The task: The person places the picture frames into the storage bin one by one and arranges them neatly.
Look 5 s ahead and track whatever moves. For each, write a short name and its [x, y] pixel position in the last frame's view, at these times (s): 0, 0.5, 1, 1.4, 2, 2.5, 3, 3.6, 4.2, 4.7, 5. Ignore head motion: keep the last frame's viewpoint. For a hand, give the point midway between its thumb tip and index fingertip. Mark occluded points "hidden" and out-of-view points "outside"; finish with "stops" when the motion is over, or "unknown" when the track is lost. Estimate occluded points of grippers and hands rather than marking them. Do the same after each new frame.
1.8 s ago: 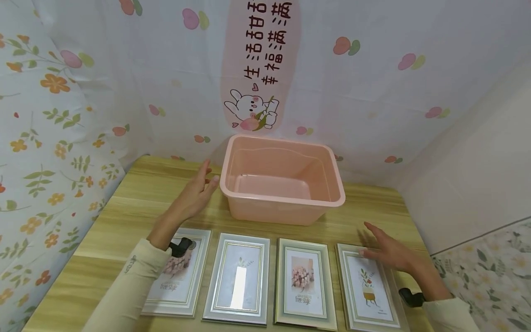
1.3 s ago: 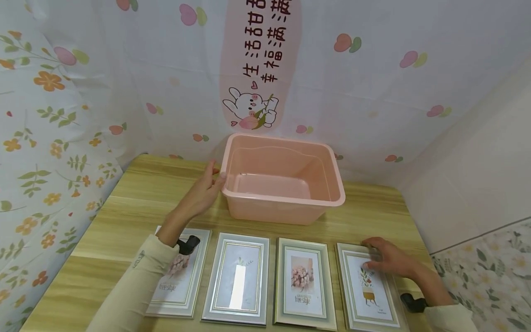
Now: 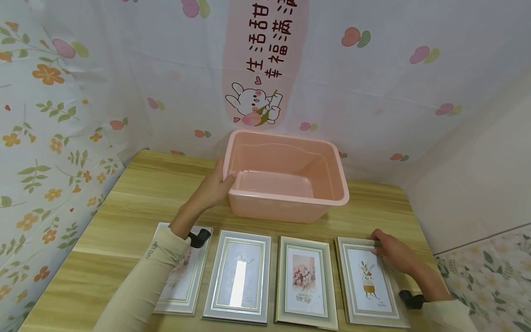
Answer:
champagne picture frame with potted plant print: [368, 281] [367, 273] [369, 272] [372, 271] [378, 254] [382, 240] [383, 223] [384, 204] [378, 158] [366, 145] [358, 146]
right hand: [375, 248] [380, 240] [387, 239] [393, 242] [405, 227] [413, 209] [420, 198] [432, 172] [435, 137] [417, 126] [404, 128]

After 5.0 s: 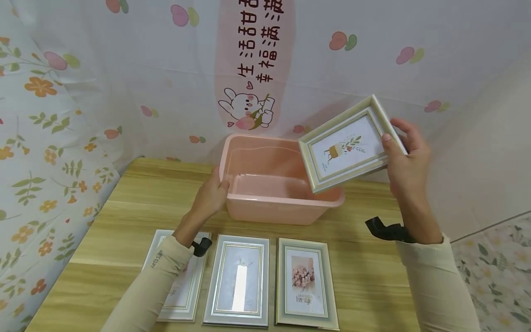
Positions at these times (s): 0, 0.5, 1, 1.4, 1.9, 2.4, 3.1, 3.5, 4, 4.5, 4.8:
champagne picture frame with potted plant print: [348, 147] [338, 149] [331, 155] [330, 158] [327, 162] [323, 168] [319, 171] stops
right hand: [392, 128] [374, 131] [361, 135] [357, 137] [350, 144] [343, 151] [336, 158] [332, 161] [333, 166] [332, 165] [338, 169]

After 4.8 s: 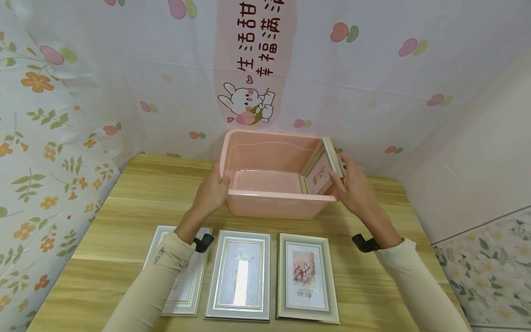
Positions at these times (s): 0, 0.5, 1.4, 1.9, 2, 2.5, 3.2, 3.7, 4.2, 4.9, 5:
right hand: [339, 165] [351, 176] [338, 208] [323, 227] [320, 230] [313, 240] [312, 243] [312, 242] [314, 240] stops

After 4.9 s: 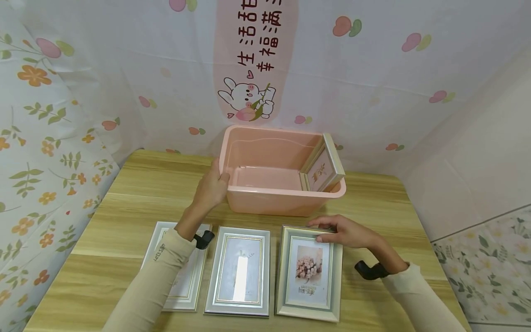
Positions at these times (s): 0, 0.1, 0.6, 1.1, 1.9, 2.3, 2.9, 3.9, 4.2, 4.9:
green-gold picture frame with pink bouquet print: [309, 272] [309, 272] [310, 262] [313, 243] [322, 187] [327, 164] [324, 141] [318, 148] [318, 151] [320, 154]
right hand: [316, 235] [316, 234] [318, 225] [330, 207] [363, 156] [371, 135] [373, 122] [355, 131] [351, 134] [345, 135]

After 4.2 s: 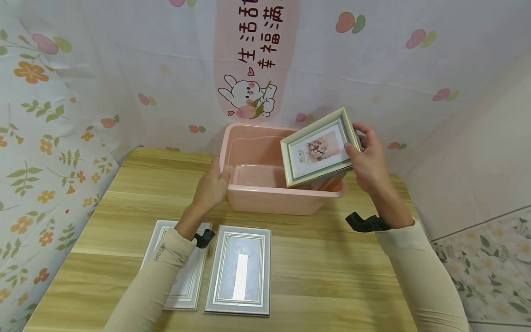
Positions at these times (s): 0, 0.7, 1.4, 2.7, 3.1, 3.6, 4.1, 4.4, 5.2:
green-gold picture frame with pink bouquet print: [319, 149] [321, 152] [320, 156] [313, 164] stops
right hand: [353, 133] [347, 133] [340, 136] [328, 147] [324, 149] [324, 149] [322, 152] [322, 156] [312, 172]

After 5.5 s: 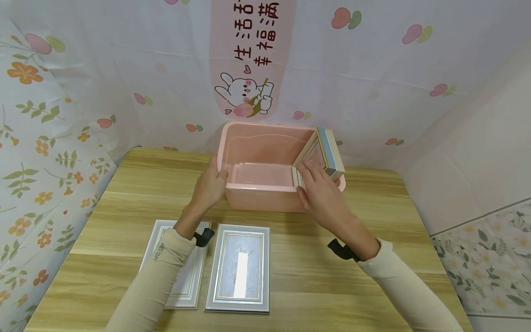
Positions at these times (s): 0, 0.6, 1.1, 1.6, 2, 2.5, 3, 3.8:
right hand: [302, 177] [287, 194] [272, 211] [264, 216] [258, 227] stops

